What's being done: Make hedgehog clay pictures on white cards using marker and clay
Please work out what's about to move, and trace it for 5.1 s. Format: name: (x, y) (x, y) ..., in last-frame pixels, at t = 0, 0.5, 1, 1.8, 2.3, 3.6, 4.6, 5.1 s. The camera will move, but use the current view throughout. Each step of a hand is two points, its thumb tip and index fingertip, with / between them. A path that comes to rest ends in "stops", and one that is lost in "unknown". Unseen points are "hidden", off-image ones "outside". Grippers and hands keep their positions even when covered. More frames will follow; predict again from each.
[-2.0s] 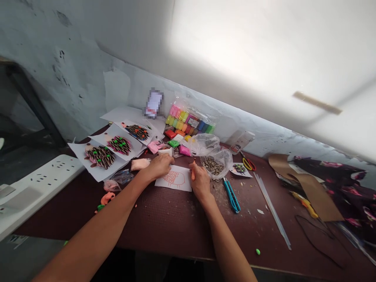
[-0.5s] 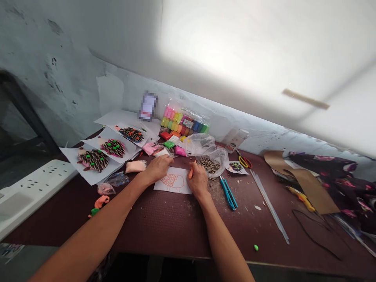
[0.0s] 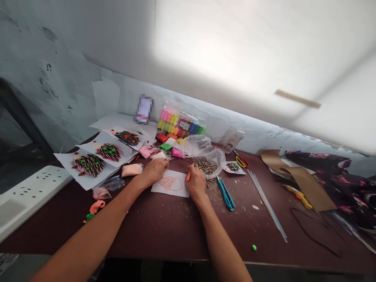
right hand: (191, 176)/(187, 167) (190, 174)/(185, 166) (187, 169)/(183, 173) (184, 175)/(184, 179) stops

